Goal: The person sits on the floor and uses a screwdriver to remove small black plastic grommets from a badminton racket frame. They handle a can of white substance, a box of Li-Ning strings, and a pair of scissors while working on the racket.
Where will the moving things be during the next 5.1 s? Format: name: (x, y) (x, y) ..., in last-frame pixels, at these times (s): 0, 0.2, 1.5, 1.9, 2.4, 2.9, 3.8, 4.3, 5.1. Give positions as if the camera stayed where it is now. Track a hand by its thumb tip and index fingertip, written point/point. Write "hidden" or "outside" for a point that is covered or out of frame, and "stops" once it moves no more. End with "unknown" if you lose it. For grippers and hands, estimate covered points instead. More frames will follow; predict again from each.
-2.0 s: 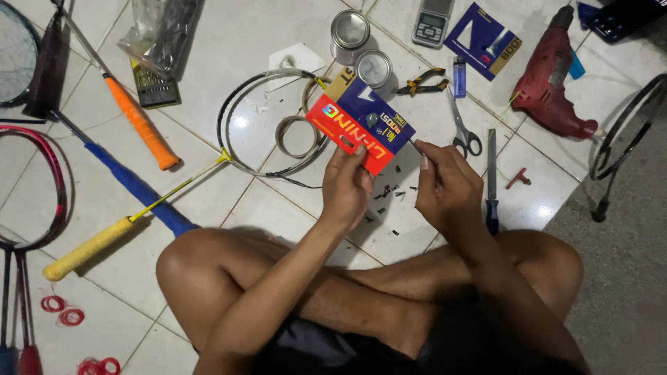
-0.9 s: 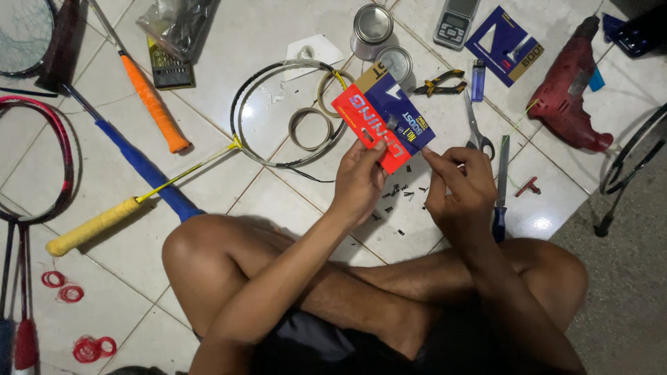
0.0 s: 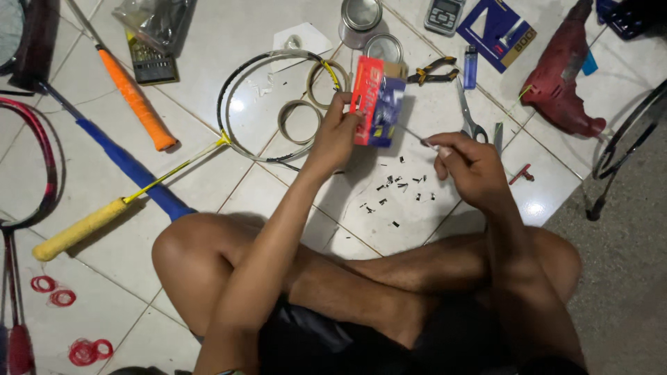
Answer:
red and blue Li-Ning string package card: (377, 102) (391, 114) (385, 120) stops
thin clear-handled screwdriver: (426, 142) (440, 128) (406, 135) (405, 145) (406, 147) (407, 146) (404, 140) (401, 146) (403, 149)
left hand: (365, 116)/(368, 101) (372, 120)/(380, 103) (372, 158)/(356, 118) stops
right hand: (447, 147)/(429, 142) (457, 134)/(440, 128) (421, 145)/(409, 139) (421, 147)/(411, 143) (421, 148)/(411, 144) (418, 146)/(415, 142) (415, 145)/(411, 142) stops

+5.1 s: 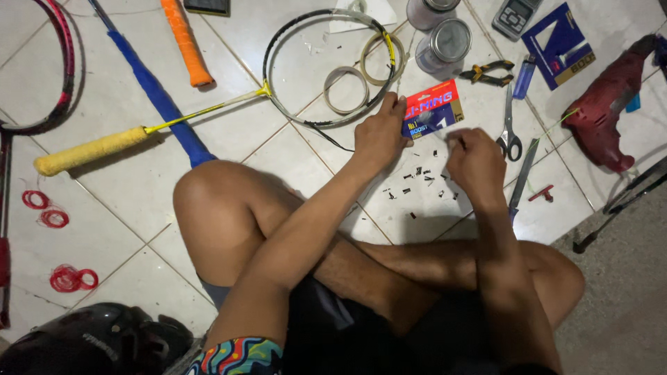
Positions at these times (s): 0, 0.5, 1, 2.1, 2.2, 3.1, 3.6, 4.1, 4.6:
thin clear-handled screwdriver: (446, 142) (444, 141) (444, 138) (454, 138) (452, 137) (452, 135) (455, 141) (479, 146) (484, 144)
left hand: (410, 145)/(402, 101) (411, 145)/(403, 100) (412, 145)/(403, 100) (413, 146)/(405, 101) (413, 145)/(405, 101) (411, 146)/(403, 102) (409, 146)/(402, 102) (413, 152)/(409, 106) (265, 90)/(256, 104)
right hand: (460, 143)/(452, 138) (464, 144)/(454, 138) (460, 143)/(452, 138) (462, 142)/(459, 136) (457, 144)/(458, 136) (459, 138)/(452, 136) (465, 139)/(460, 142) (476, 158)/(484, 153) (488, 153)/(481, 153)

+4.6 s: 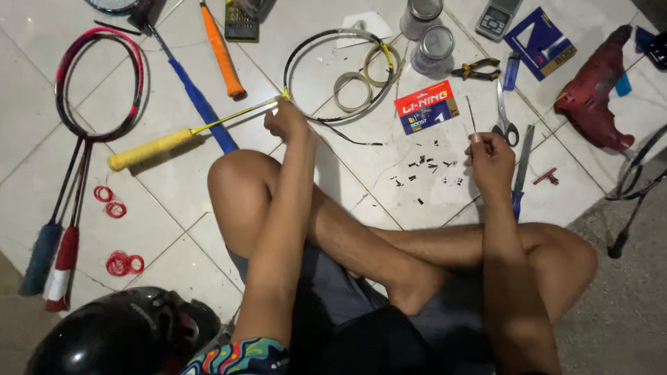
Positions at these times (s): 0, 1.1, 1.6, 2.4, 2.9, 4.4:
thin clear-handled screwdriver: (474, 129) (500, 165) (470, 183) (486, 162) (489, 152) (476, 151)
unstrung badminton racket with yellow shaft and grip: (275, 101) (284, 42) (352, 90) (363, 95) (365, 89) (372, 85)
left hand: (283, 93)/(277, 109) (313, 27)/outside (391, 72)/(388, 50) (407, 81)/(407, 61) (404, 77)/(403, 61) (413, 72)/(413, 57)
right hand: (478, 136)/(473, 138) (509, 180)/(498, 174) (469, 184)/(473, 188) (487, 170)/(485, 173) (493, 158)/(492, 154) (483, 159)/(480, 154)

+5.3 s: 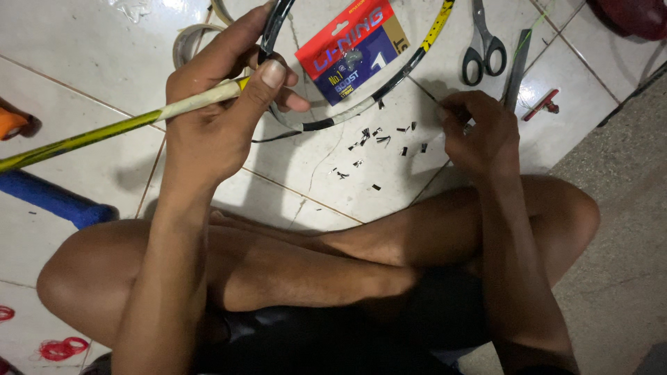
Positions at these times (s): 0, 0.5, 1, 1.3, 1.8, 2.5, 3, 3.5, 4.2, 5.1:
thin clear-handled screwdriver: (437, 101) (439, 98) (434, 103) (440, 99) (432, 104) (437, 102) (437, 107) (443, 145) (399, 178) (437, 114)
unstrung badminton racket with yellow shaft and grip: (217, 95) (219, 95) (217, 96) (217, 96) (218, 96) (238, 123) (234, 121) (221, 104) (226, 117) (296, 218)
left hand: (280, 64)/(270, 5) (281, 68)/(271, 9) (281, 69)/(272, 9) (278, 68)/(272, 8) (278, 67)/(271, 9) (299, 94)/(297, 39) (292, 93)/(287, 39) (280, 73)/(275, 16) (291, 86)/(297, 39) (352, 181)/(370, 152)
right hand: (445, 116)/(443, 106) (449, 113)/(444, 101) (443, 115)/(441, 104) (450, 110)/(444, 101) (444, 116)/(439, 106) (445, 113)/(439, 107) (448, 126)/(441, 117) (449, 160)/(449, 152) (393, 184)/(396, 189) (444, 140)/(441, 125)

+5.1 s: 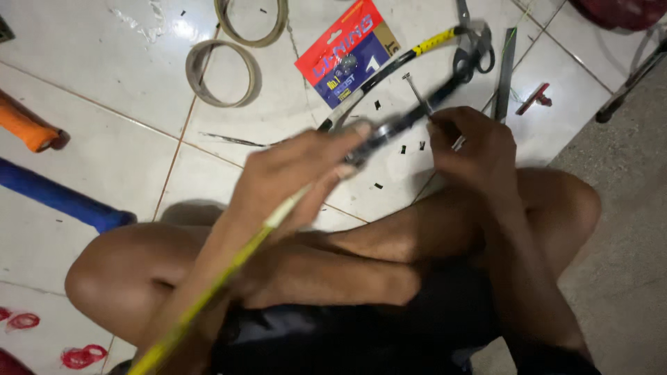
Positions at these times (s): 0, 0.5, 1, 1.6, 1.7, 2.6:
thin clear-handled screwdriver: (429, 110) (430, 100) (425, 100) (421, 101) stops
unstrung badminton racket with yellow shaft and grip: (296, 199) (358, 236) (361, 231) stops
left hand: (347, 165)/(360, 134) (423, 250)/(427, 173) (409, 228)/(431, 172) (418, 236)/(431, 171) (418, 230)/(432, 168) (411, 230)/(432, 170)
right hand: (438, 134)/(435, 120) (436, 105)/(434, 103) (432, 103)/(429, 103) (428, 105)/(424, 104) stops

